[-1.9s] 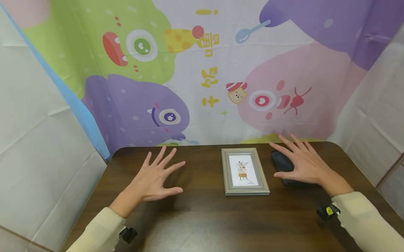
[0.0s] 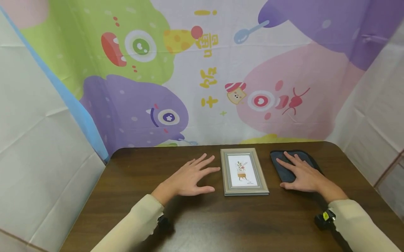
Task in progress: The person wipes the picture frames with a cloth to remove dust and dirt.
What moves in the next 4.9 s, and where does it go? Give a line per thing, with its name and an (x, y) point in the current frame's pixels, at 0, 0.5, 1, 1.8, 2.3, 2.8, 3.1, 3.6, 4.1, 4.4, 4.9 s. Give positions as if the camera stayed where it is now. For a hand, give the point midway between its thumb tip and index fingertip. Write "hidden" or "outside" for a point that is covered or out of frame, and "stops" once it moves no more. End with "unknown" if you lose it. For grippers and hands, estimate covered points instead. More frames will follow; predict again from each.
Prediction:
dark grey cleaning cloth: (294, 166) (294, 166) (294, 166) (293, 166) (291, 163) (290, 162) (290, 160) (286, 155) (277, 152) (270, 150) (261, 149)
left hand: (214, 176) (222, 175) (225, 174) stops
right hand: (272, 170) (273, 171) (277, 171) (280, 170) (283, 165) (284, 164) (286, 160) (281, 153) (273, 150) (267, 149) (258, 148)

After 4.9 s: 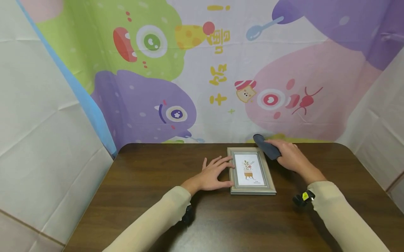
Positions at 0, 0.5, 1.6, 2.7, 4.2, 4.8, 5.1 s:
dark grey cleaning cloth: (270, 149) (263, 152) (266, 159) (275, 184) (268, 169) (263, 156) (263, 153)
right hand: (266, 147) (259, 153) (260, 160) (267, 186) (262, 170) (259, 156) (257, 155)

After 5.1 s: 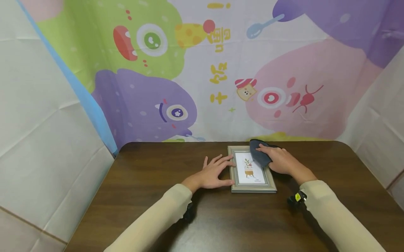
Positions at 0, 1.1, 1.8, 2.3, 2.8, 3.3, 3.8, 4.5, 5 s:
dark grey cleaning cloth: (263, 152) (267, 164) (275, 182) (276, 186) (273, 179) (267, 166) (264, 156) (270, 149) (273, 150)
right hand: (258, 154) (261, 165) (267, 185) (268, 188) (267, 181) (262, 168) (260, 157) (265, 148) (266, 143)

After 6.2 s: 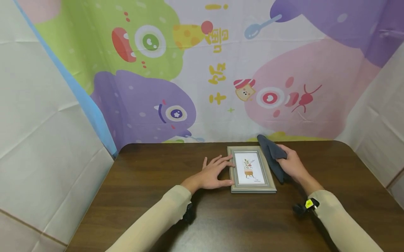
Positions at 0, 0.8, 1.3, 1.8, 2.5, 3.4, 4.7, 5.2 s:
dark grey cleaning cloth: (274, 156) (278, 170) (281, 177) (281, 178) (277, 169) (271, 152) (274, 161) (277, 170)
right hand: (268, 149) (270, 161) (272, 168) (273, 168) (271, 160) (266, 145) (267, 155) (270, 163)

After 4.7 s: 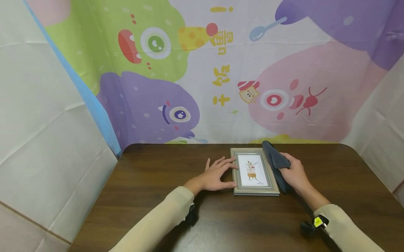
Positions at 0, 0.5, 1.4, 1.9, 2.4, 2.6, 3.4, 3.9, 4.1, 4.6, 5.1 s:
dark grey cleaning cloth: (277, 164) (281, 173) (282, 176) (277, 165) (275, 158) (275, 158) (275, 149) (269, 149) (267, 149) (267, 151) (262, 150)
right hand: (270, 157) (273, 165) (275, 169) (271, 158) (269, 152) (269, 152) (269, 143) (263, 143) (260, 144) (260, 146) (255, 145)

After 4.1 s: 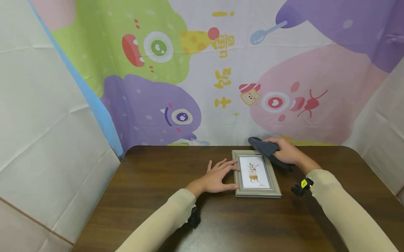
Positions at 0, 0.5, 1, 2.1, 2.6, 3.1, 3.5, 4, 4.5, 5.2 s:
dark grey cleaning cloth: (269, 151) (268, 152) (264, 152) (242, 152) (242, 152) (249, 151) (258, 151) (264, 151) (263, 151) (251, 150)
right hand: (261, 146) (261, 148) (257, 147) (238, 149) (239, 149) (245, 148) (252, 148) (259, 148) (256, 148) (247, 148)

